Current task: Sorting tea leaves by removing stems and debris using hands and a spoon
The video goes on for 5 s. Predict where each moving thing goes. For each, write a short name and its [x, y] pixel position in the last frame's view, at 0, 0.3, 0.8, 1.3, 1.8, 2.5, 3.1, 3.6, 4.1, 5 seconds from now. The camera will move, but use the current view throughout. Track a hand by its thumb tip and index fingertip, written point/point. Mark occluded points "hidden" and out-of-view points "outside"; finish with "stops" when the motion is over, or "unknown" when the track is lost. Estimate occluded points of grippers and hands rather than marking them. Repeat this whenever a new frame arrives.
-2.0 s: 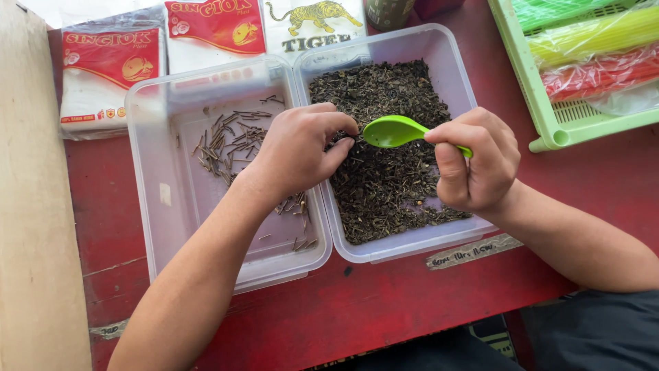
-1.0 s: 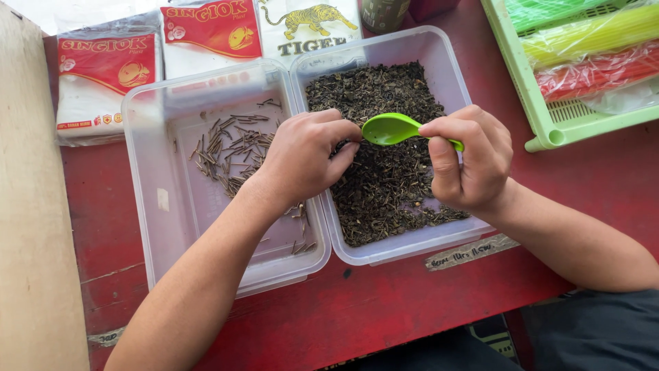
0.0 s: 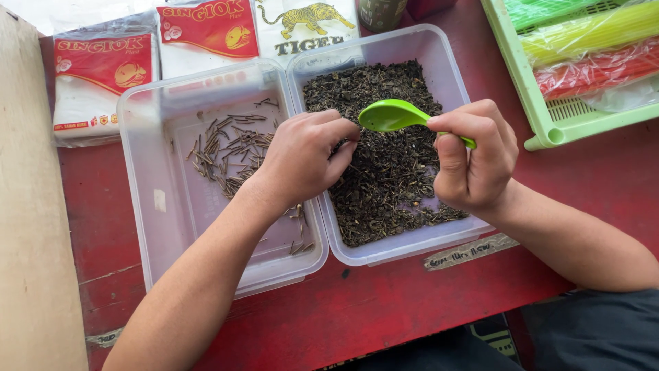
green plastic spoon: [415, 116] [416, 117] [413, 114] [406, 116] [417, 114] [418, 122] [423, 134] [405, 148] [416, 160] [420, 161]
left hand: [353, 145]/[353, 142] [355, 136]/[356, 131] [356, 125]/[348, 130] [352, 124]/[347, 126] [350, 131]/[344, 130] [350, 134]/[344, 133] [330, 134]/[314, 141] [290, 152]/[273, 158] [332, 142]/[315, 145] [337, 144]/[314, 151]
right hand: [446, 130]/[434, 123] [450, 133]/[434, 123] [446, 130]/[435, 120] [419, 132]/[418, 124] [435, 109]/[428, 110] [440, 110]/[432, 113] [450, 117]/[432, 114] [403, 133]/[415, 129] [429, 139]/[430, 164] [391, 153]/[414, 162]

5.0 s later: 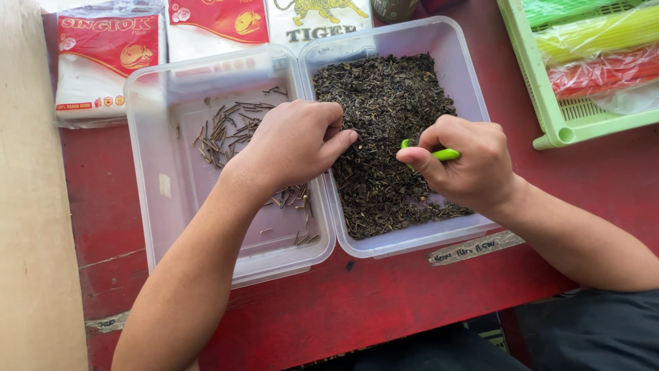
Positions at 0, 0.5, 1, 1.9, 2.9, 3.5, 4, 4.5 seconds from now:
green plastic spoon: [432, 155] [417, 175] [413, 155] [402, 176] [418, 139] [404, 152] [412, 112] [424, 118]
left hand: [348, 135]/[325, 142] [350, 135]/[327, 139] [391, 172]/[397, 151] [361, 122]/[354, 127] [359, 120]/[353, 126] [365, 123]/[356, 130] [350, 125]/[358, 120] [352, 139]/[363, 131]
right hand: [403, 146]/[425, 156] [393, 153]/[406, 146] [421, 144]/[448, 138] [403, 163]/[408, 168] [428, 156]/[432, 142] [413, 182]/[412, 163] [417, 144]/[411, 129] [437, 129]/[431, 127]

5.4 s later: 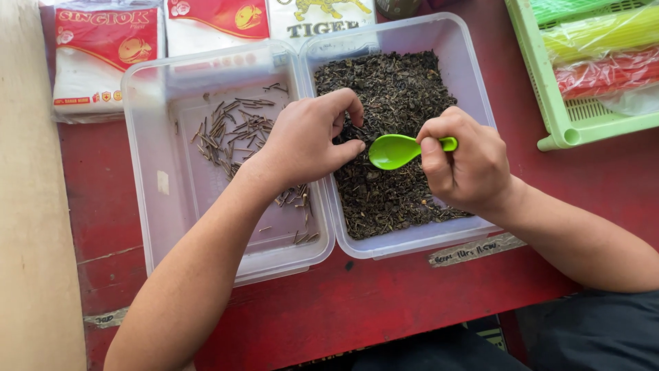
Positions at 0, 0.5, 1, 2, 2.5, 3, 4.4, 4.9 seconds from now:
green plastic spoon: [413, 147] [401, 171] [411, 151] [416, 143] [417, 142] [424, 124] [419, 150] [423, 124]
left hand: [356, 147]/[358, 127] [358, 144]/[351, 130] [360, 142]/[350, 134] [363, 154]/[354, 150] [362, 148]/[356, 150] [357, 142]/[362, 140] [357, 125]/[359, 127] [348, 114]/[335, 129]
right hand: [427, 135]/[423, 143] [409, 160]/[402, 162] [427, 128]/[419, 139] [438, 130]/[429, 138] [439, 129]/[428, 133] [438, 151]/[433, 139] [427, 178]/[422, 165] [437, 162]/[425, 138]

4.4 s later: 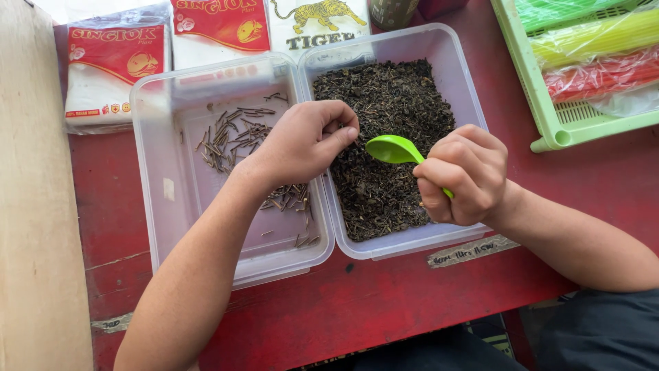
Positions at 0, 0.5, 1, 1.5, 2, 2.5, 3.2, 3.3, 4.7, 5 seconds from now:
green plastic spoon: [413, 155] [416, 130] [412, 113] [400, 126] [404, 124] [407, 123] [402, 129] [401, 127] [421, 109] [424, 104]
left hand: [355, 132]/[357, 134] [346, 122]/[334, 136] [309, 166]/[293, 168] [333, 143]/[316, 143] [328, 145]/[321, 131] [336, 140]/[322, 135] [348, 137]/[330, 130] [350, 136]/[332, 129] [369, 125]/[347, 128] [359, 119]/[350, 129]
right hand: [421, 181]/[417, 169] [431, 165]/[419, 143] [426, 153]/[415, 122] [420, 159]/[406, 134] [422, 157]/[409, 132] [424, 155]/[411, 132] [419, 150]/[406, 133] [420, 146]/[406, 134] [455, 96]/[435, 99] [459, 94]/[441, 95]

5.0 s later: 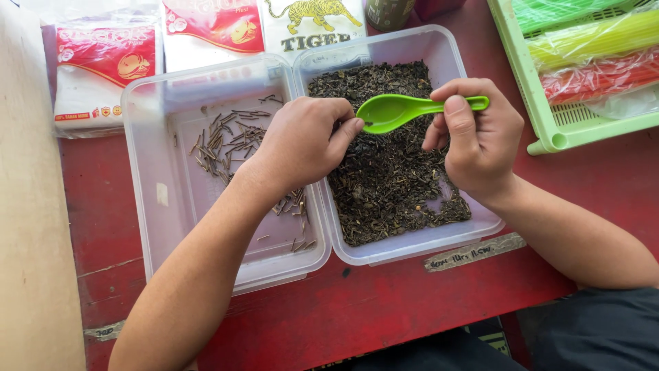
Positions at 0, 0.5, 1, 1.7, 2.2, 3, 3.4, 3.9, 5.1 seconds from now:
green plastic spoon: [419, 107] [424, 112] [421, 113] [426, 110] [430, 101] [425, 107] [415, 98] [402, 98] [406, 126]
left hand: [354, 122]/[345, 132] [354, 125]/[348, 125] [350, 121]/[345, 122] [352, 128]/[350, 123] [347, 118]/[341, 124] [321, 140]/[301, 127] [320, 146]/[306, 132] [318, 146]/[307, 133] [359, 136]/[350, 124]
right hand: [455, 97]/[436, 98] [449, 126]/[439, 120] [440, 136]/[429, 129] [439, 156]/[431, 126] [461, 146]/[441, 106] [443, 111]/[430, 105] [428, 102]/[416, 94] [417, 103]/[406, 98] [419, 136]/[407, 127]

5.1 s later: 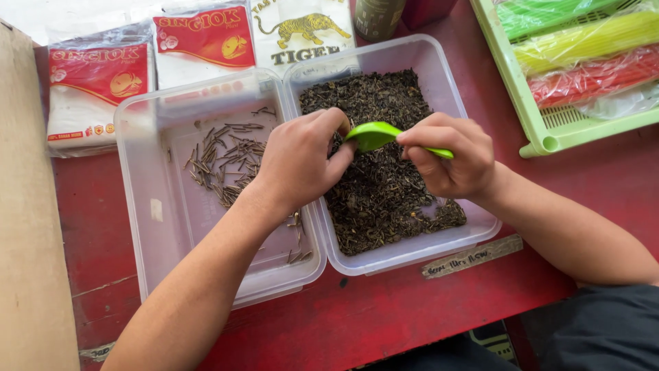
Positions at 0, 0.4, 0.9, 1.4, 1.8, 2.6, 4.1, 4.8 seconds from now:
green plastic spoon: [397, 136] [410, 129] [395, 155] [398, 150] [403, 141] [414, 122] [430, 91] [428, 98]
left hand: [352, 147]/[342, 135] [335, 123]/[336, 120] [338, 174]/[339, 165] [344, 172]/[342, 169] [349, 156]/[344, 149] [352, 138]/[338, 140] [281, 163]/[271, 170] [274, 166]/[265, 177]
right hand: [410, 145]/[398, 137] [423, 150]/[412, 131] [410, 158]/[397, 153] [410, 146]/[401, 145] [417, 138]/[408, 134] [433, 120]/[424, 118] [465, 84]/[450, 82] [461, 91]/[444, 90]

